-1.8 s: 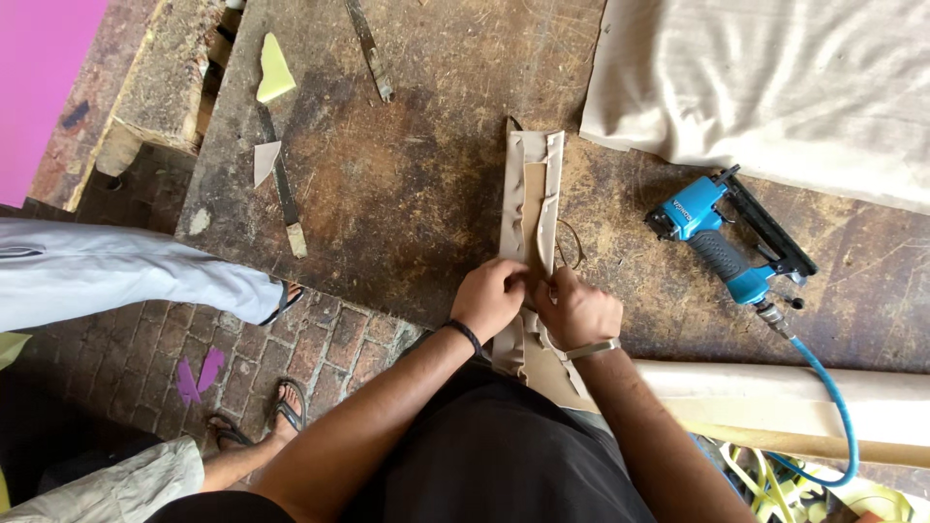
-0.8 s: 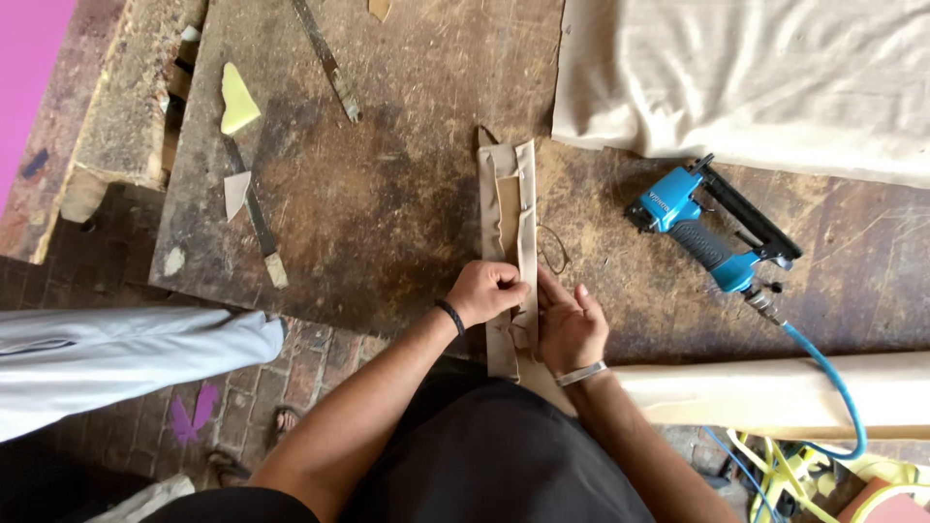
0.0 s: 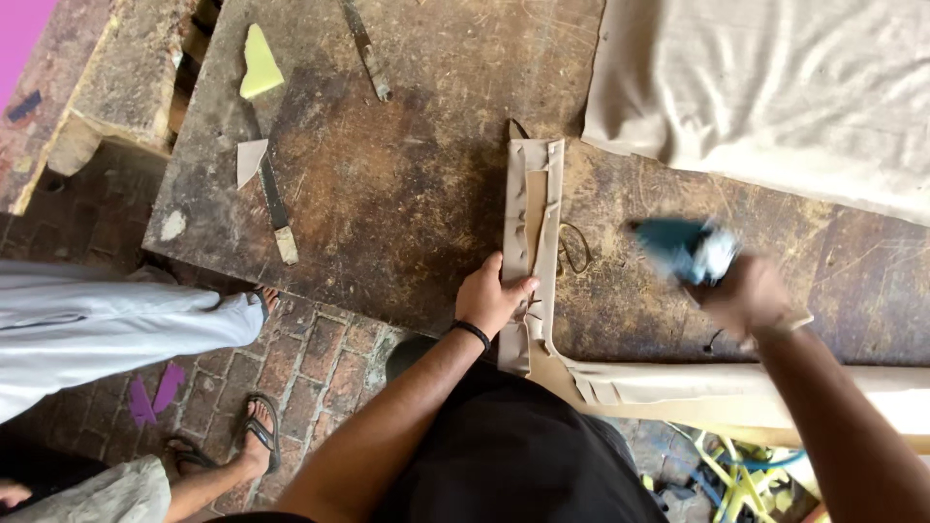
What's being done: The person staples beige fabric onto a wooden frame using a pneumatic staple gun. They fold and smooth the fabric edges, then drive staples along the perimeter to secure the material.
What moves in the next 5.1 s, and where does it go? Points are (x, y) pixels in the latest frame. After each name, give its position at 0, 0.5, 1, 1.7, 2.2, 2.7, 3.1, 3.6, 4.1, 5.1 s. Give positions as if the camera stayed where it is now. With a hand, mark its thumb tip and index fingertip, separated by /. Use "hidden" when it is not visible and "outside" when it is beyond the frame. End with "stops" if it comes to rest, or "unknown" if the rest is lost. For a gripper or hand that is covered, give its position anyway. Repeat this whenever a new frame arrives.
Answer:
blue pneumatic staple gun: (690, 250) (606, 290) (596, 318) (728, 262) (722, 295) stops
L-shaped wooden frame covered in beige fabric: (690, 394) (690, 396) (683, 390) (676, 392) (684, 399) (684, 397) (687, 395) (698, 404) (699, 396) (656, 399)
left hand: (539, 281)/(507, 262) (541, 281)/(513, 264) (541, 279)/(511, 259) (526, 275)/(509, 274) (522, 274)/(525, 282) (520, 244)/(528, 249) (490, 265)/(504, 262) (484, 371)/(495, 356) (528, 399)/(521, 389) (547, 403)/(548, 405)
right hand: (682, 285)/(714, 271) (624, 305)/(624, 277) (636, 339)/(615, 296) (715, 302)/(731, 254) (553, 416)/(571, 344) (571, 402)/(578, 400) (593, 436)/(576, 412) (586, 442)/(573, 418) (580, 413)/(568, 368) (559, 394)/(547, 325)

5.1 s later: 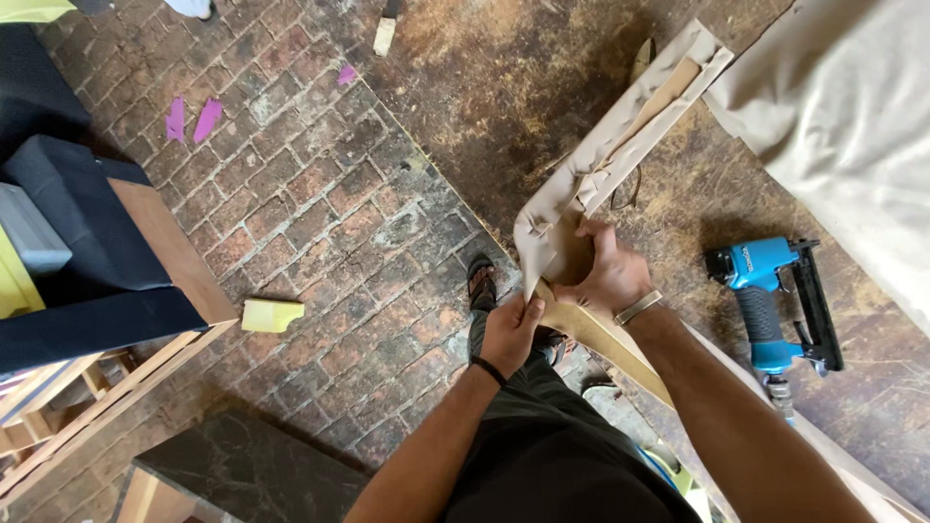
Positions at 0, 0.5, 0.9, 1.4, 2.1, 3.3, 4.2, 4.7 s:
blue pneumatic staple gun: (767, 295) (767, 295) (767, 295) (767, 295) (784, 269) (553, 317) (560, 305) (525, 261)
L-shaped wooden frame covered in beige fabric: (639, 349) (625, 342) (624, 342) (668, 341) (663, 352) (674, 354) (676, 349) (680, 342)
left hand: (539, 301)/(537, 308) (543, 300)/(543, 311) (541, 297)/(544, 305) (549, 291)/(546, 291) (559, 254)/(560, 260) (571, 238)/(576, 255) (558, 237)/(565, 236) (565, 240)/(568, 226)
right hand: (556, 295)/(587, 228) (548, 295)/(557, 232) (550, 295)/(548, 237) (571, 268)/(569, 236) (732, 296)/(798, 281) (515, 322)/(538, 321) (522, 309)/(528, 315) (489, 275)/(511, 273)

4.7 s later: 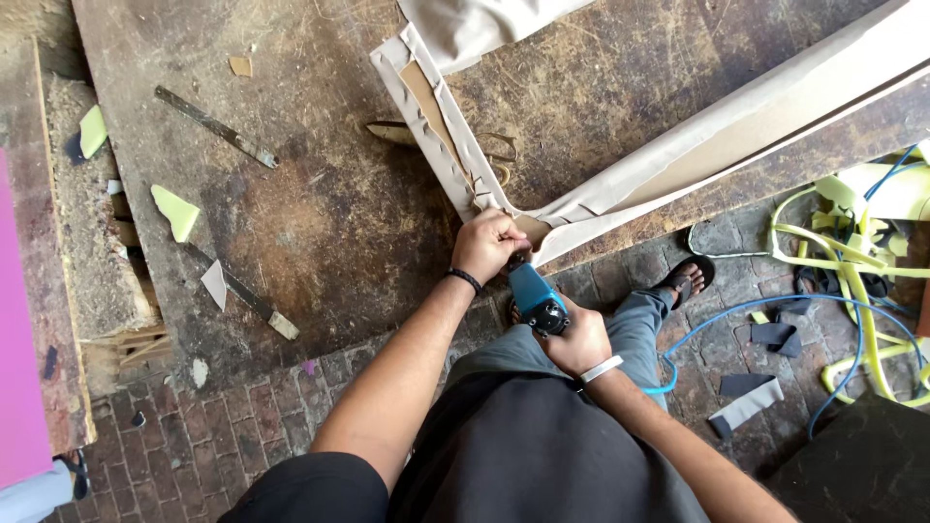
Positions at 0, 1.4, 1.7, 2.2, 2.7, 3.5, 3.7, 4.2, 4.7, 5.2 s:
blue pneumatic staple gun: (535, 295) (546, 284) (564, 291) (603, 297) (763, 217) (753, 96) (726, 88) (699, 84) (704, 69) (554, 65)
L-shaped wooden frame covered in beige fabric: (661, 171) (665, 166) (669, 168) (687, 170) (707, 153) (564, 178) (546, 174) (520, 182) (510, 175) (532, 174)
left hand: (529, 244)/(518, 238) (522, 235)/(516, 229) (520, 232)/(514, 228) (526, 236)/(525, 224) (534, 244)/(524, 217) (432, 293)/(379, 278) (405, 283)/(344, 251) (424, 266)/(388, 231) (394, 248)/(365, 224) (410, 267)/(378, 222)
right hand: (538, 327)/(543, 304) (541, 314)/(548, 293) (554, 316)/(559, 289) (592, 327)/(606, 315) (730, 250)/(741, 261) (735, 137)/(751, 142) (721, 130)/(741, 137) (688, 123)/(712, 128) (691, 110)/(712, 111) (590, 96)/(576, 52)

